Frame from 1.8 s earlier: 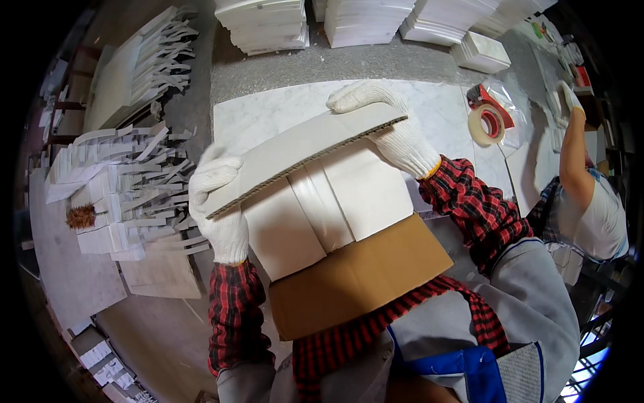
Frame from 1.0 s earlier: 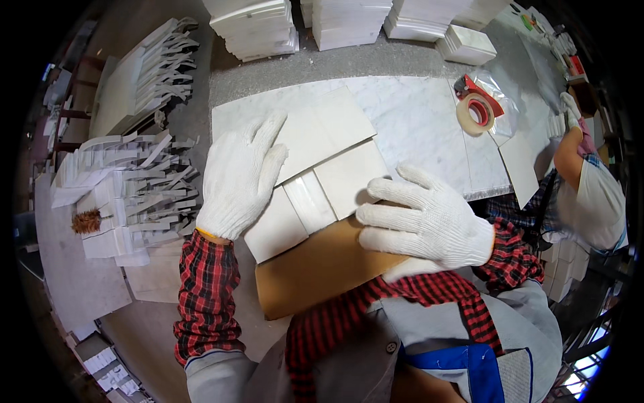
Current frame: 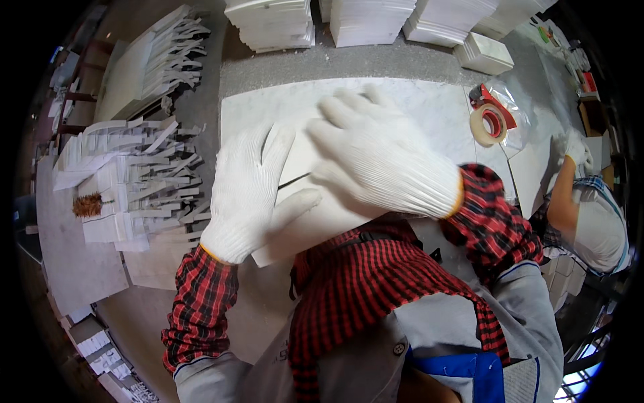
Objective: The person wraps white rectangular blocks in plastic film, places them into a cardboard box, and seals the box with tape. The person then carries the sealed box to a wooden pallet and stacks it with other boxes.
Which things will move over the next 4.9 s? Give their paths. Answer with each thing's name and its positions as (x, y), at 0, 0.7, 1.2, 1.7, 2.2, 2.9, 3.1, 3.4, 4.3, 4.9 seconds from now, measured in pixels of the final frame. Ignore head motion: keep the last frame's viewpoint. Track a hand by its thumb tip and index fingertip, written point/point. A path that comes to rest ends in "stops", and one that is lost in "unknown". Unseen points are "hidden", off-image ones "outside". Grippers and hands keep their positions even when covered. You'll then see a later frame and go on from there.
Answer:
white cardboard box: (317, 179) (302, 187) (300, 200) (316, 176) (312, 175) (312, 176) (317, 172) (319, 170) (319, 165) (299, 184)
red tape dispenser: (490, 117) (490, 117) (490, 117) (490, 117) (490, 117) (490, 117) (490, 117) (486, 113) (478, 110) (356, 134)
left hand: (306, 198)/(286, 133) (273, 215)/(224, 197) (269, 209)/(237, 185) (257, 185)/(208, 154) (256, 180)/(211, 149) (293, 164)/(277, 130) (307, 159)/(287, 120) (300, 162)/(281, 123) (293, 166)/(300, 147) (266, 165)/(284, 145)
right hand: (317, 167)/(321, 131) (242, 168)/(265, 145) (245, 173)/(270, 137) (245, 167)/(260, 151) (329, 123)/(327, 87) (324, 126)/(321, 99) (344, 111)/(332, 92) (483, 96)/(490, 80) (491, 111)/(481, 80) (367, 159)/(342, 127)

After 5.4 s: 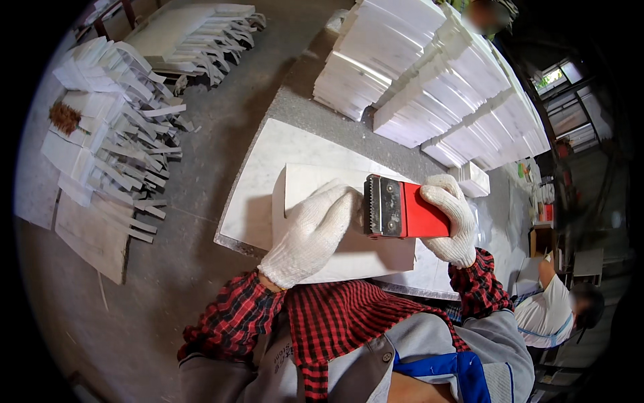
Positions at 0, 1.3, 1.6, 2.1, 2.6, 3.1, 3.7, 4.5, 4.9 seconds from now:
white cardboard box: (342, 227) (321, 217) (330, 218) (331, 206) (344, 212) (354, 214) (333, 224) (311, 235) (307, 241)
red tape dispenser: (406, 209) (362, 222) (356, 228) (350, 230) (382, 236) (385, 235) (379, 236) (421, 238) (417, 238)
left hand: (346, 201)/(350, 193) (244, 213)/(260, 226) (273, 230)/(273, 220) (314, 164)/(316, 158) (338, 189)/(342, 180) (339, 191)/(342, 182) (315, 158)/(320, 171) (358, 187)/(354, 167) (382, 191)/(379, 173)
right hand: (416, 226)/(417, 192) (401, 243)/(358, 218) (396, 252)/(350, 223) (393, 249)/(343, 225) (416, 252)/(382, 228) (417, 244)/(396, 225) (415, 241)/(393, 215) (444, 250)/(439, 231) (431, 243)/(432, 231)

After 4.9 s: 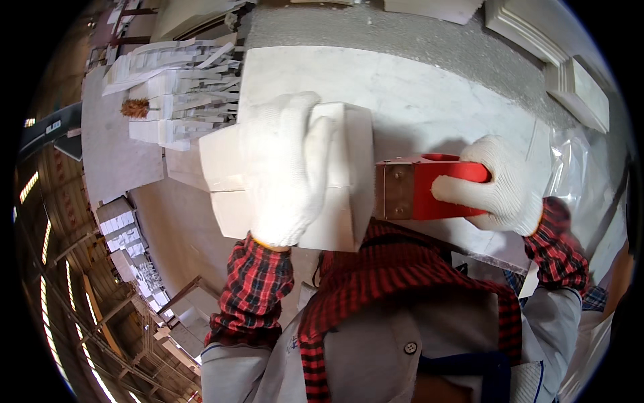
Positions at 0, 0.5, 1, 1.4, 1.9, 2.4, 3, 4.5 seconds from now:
white cardboard box: (287, 179) (285, 169) (301, 174) (286, 152) (315, 133) (320, 174) (343, 222) (438, 320)
red tape dispenser: (433, 188) (409, 185) (485, 161) (478, 143) (492, 151) stops
left hand: (319, 127)/(313, 100) (357, 214)/(357, 193) (398, 195)/(385, 177) (143, 114)/(166, 90) (323, 123)/(351, 119) (351, 131)/(367, 142) (385, 185)/(384, 198) (477, 348)/(469, 346)
right hand: (456, 203)/(436, 193) (446, 202)/(425, 186) (502, 188)/(502, 147) (491, 150)/(503, 128) (397, 141)/(401, 121) (379, 228)/(372, 210) (397, 252)/(386, 247) (424, 353)/(431, 348)

